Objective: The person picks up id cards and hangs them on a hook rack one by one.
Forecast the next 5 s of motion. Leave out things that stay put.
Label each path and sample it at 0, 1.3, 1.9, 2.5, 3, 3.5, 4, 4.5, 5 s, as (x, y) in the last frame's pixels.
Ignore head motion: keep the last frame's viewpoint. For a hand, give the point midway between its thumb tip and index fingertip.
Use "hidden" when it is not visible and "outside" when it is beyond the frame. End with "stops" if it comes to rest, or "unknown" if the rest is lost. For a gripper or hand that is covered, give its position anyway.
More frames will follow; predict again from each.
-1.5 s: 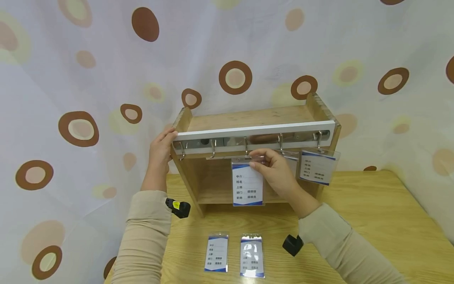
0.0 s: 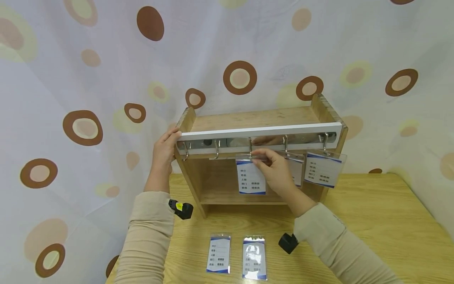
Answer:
right hand: (257, 157) (275, 174) (270, 199) (265, 217) (262, 229) (260, 233) (259, 241) (260, 244) (261, 241)

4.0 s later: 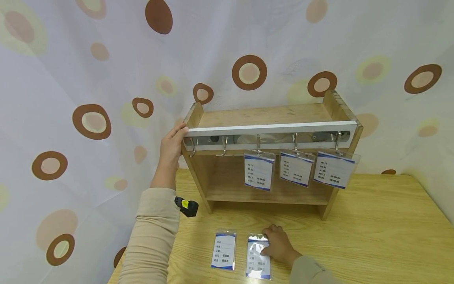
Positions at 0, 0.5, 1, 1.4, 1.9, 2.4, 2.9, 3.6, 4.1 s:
blue and white ID card in clear holder: (259, 257) (257, 261) (259, 263) (258, 262) (256, 255) (251, 241) (242, 221) (235, 208) (228, 196)
right hand: (265, 239) (265, 243) (267, 239) (269, 238) (265, 232) (262, 219) (254, 200) (242, 184) (238, 172)

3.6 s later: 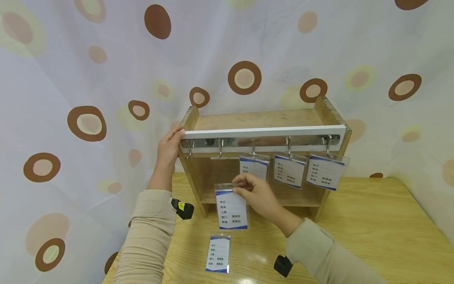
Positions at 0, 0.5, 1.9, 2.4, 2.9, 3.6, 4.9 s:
blue and white ID card in clear holder: (231, 207) (225, 196) (217, 183) (218, 181) (222, 178) (220, 172) (223, 171)
right hand: (238, 185) (234, 174) (224, 157) (224, 157) (226, 158) (227, 157) (274, 144)

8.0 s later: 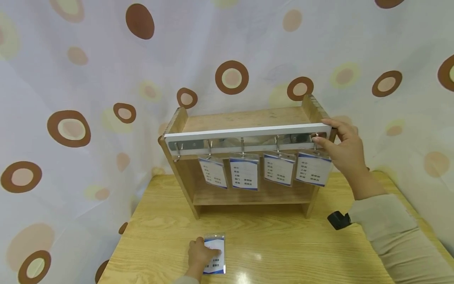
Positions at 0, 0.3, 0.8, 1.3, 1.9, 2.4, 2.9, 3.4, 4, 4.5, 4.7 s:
blue and white ID card in clear holder: (214, 255) (215, 255) (214, 256) (215, 259) (211, 252) (211, 244) (209, 236) (204, 226) (196, 212) (189, 200) (187, 196)
left hand: (217, 241) (218, 243) (217, 240) (212, 237) (210, 228) (209, 221) (206, 213) (201, 203) (192, 190) (182, 178) (181, 174)

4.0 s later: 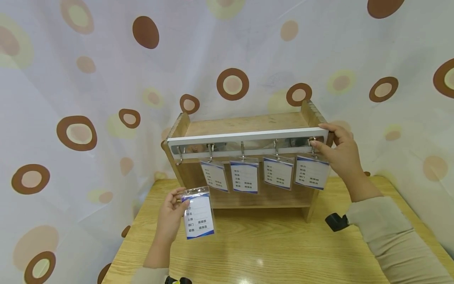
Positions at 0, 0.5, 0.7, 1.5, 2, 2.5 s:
blue and white ID card in clear holder: (198, 214) (191, 201) (189, 198) (185, 187) stops
left hand: (194, 193) (184, 181) (183, 177) (181, 166) stops

